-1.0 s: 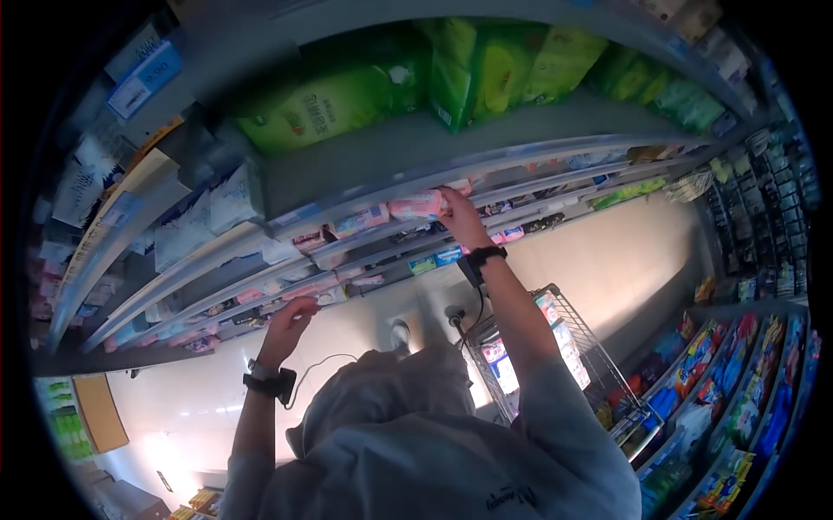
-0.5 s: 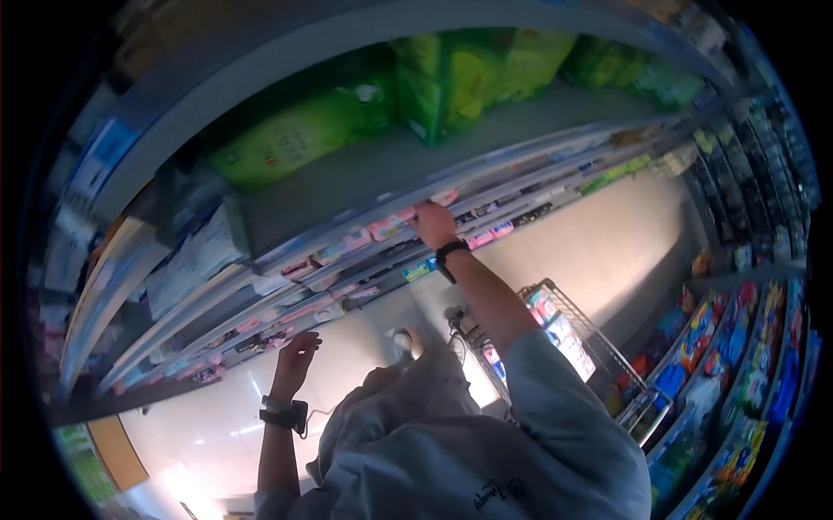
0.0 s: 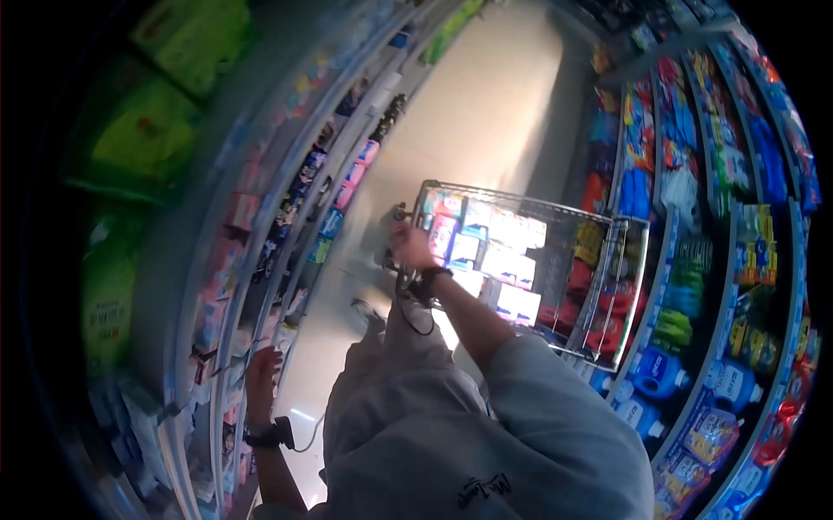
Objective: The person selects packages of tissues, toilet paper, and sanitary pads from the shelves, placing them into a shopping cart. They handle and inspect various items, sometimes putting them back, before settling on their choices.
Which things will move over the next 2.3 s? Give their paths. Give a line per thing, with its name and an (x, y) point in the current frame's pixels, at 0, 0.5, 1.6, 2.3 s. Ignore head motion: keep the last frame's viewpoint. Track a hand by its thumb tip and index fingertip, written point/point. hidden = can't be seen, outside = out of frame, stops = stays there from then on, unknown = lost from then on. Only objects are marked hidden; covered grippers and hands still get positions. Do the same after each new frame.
pastel teal, yellow and pink pad pack: (446, 204) (445, 206) (345, 297) (269, 243)
left hand: (271, 356)/(273, 345) (293, 366)/(294, 359) (341, 295)/(334, 273) (254, 374)/(249, 360)
right hand: (394, 236)/(396, 225) (433, 200)/(437, 208) (367, 289)/(353, 277) (275, 242)/(265, 227)

